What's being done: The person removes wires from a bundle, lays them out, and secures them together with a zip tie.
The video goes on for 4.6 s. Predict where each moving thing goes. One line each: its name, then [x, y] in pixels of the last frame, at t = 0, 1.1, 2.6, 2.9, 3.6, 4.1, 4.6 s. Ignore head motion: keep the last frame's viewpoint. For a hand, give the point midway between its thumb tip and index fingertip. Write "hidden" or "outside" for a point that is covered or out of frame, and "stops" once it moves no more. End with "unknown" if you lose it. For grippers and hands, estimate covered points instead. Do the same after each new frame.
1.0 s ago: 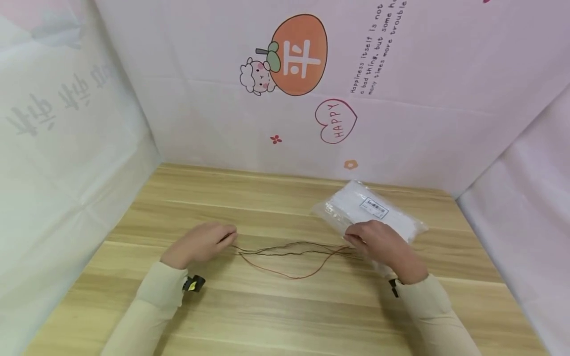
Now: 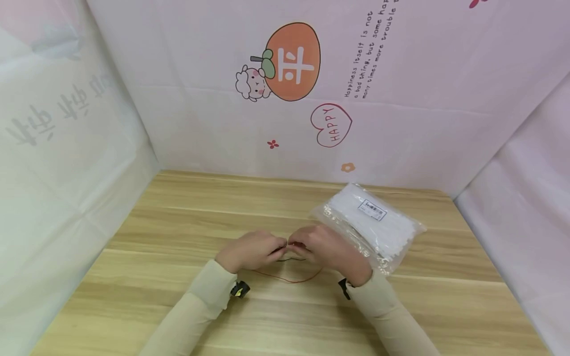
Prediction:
left hand: [289, 254] [264, 255] [231, 258] [229, 258] [224, 256] [212, 251] [233, 256]
right hand: [294, 248] [326, 245] [357, 250] [358, 250] [357, 252] [361, 251] [355, 253]

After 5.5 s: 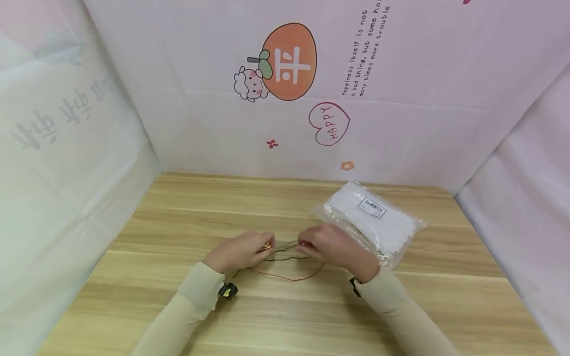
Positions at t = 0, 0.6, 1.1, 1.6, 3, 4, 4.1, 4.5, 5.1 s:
yellow wire: [267, 246] [274, 248] [275, 251] [283, 249] [288, 245] [290, 251] stops
left hand: [279, 251] [287, 255] [285, 259] [286, 256] [252, 256] [250, 258] [255, 258] [273, 255] [288, 256]
right hand: [305, 249] [285, 252] [286, 254] [299, 252] [338, 241] [345, 249] [346, 248] [320, 250] [289, 254]

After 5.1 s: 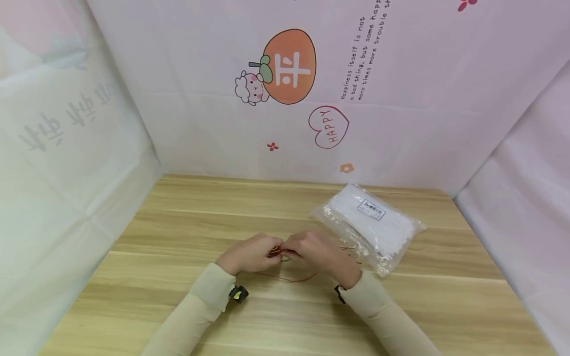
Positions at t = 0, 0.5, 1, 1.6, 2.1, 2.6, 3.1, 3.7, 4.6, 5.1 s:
yellow wire: [277, 249] [286, 248] [289, 249] [291, 247] [292, 245] [292, 246] [291, 246] [303, 243] [294, 256] hidden
red wire: hidden hidden hidden hidden hidden hidden hidden hidden [257, 244] [269, 244]
left hand: [288, 257] [286, 259] [286, 258] [275, 257] [262, 256] [251, 258] [242, 255] [235, 252] [266, 253] [279, 252]
right hand: [289, 254] [300, 250] [299, 249] [315, 247] [334, 243] [343, 243] [346, 246] [343, 249] [331, 243] [299, 251]

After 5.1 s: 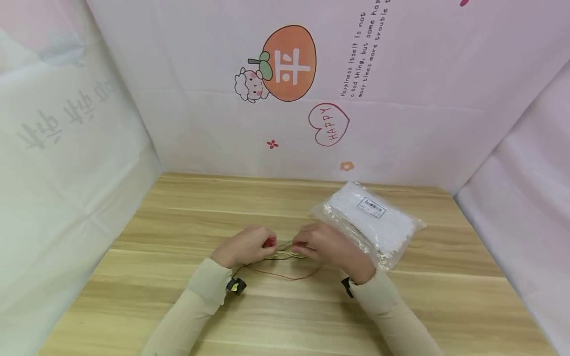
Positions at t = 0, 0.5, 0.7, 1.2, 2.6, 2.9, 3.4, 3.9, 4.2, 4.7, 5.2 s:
red wire: [269, 242] [277, 242] [279, 243] [288, 235] [291, 234] [291, 236] [292, 240] [288, 246] [287, 247] [289, 248] hidden
left hand: [279, 251] [286, 251] [289, 252] [288, 246] [256, 246] [250, 249] [246, 252] [242, 254] [241, 249] [252, 251] [274, 249]
right hand: [299, 250] [285, 247] [287, 246] [306, 240] [338, 237] [345, 238] [351, 242] [346, 246] [344, 248] [335, 243] [302, 244]

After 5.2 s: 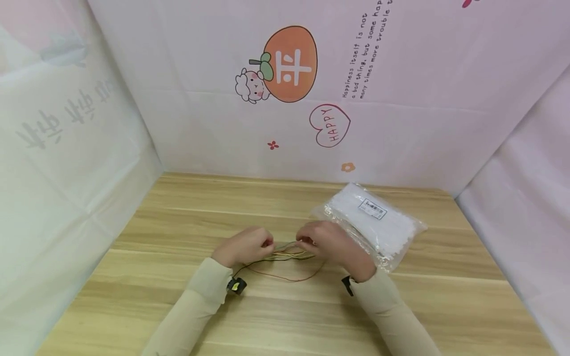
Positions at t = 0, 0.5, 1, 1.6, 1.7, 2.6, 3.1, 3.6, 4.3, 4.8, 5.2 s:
red wire: [268, 242] [278, 244] [281, 242] [291, 240] [293, 240] [290, 240] [289, 241] [291, 240] [290, 241] [289, 247] [288, 249]
left hand: [274, 250] [284, 253] [286, 254] [289, 252] [287, 252] [270, 247] [255, 253] [246, 253] [241, 253] [239, 255] [237, 257]
right hand: [302, 245] [285, 249] [285, 246] [304, 242] [309, 241] [320, 240] [334, 242] [345, 241] [351, 242] [351, 246] [340, 251]

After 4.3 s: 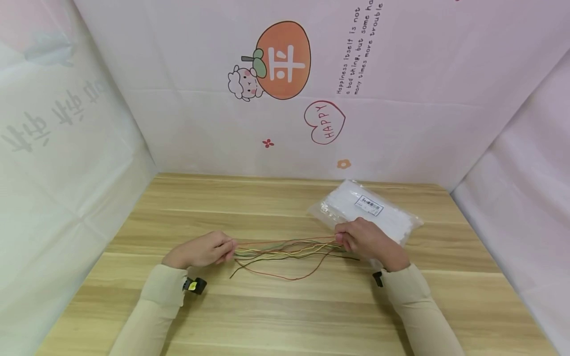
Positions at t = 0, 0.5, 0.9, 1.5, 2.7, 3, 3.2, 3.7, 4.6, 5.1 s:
white zip tie: hidden hidden hidden hidden hidden hidden hidden hidden [344, 197] [327, 203]
left hand: [237, 253] [235, 255] [234, 258] [237, 253] [277, 256] [278, 253] stops
right hand: [348, 240] [348, 243] [338, 248] [342, 249] [359, 229] [357, 229] [355, 229] [356, 226] [356, 203] [344, 212]

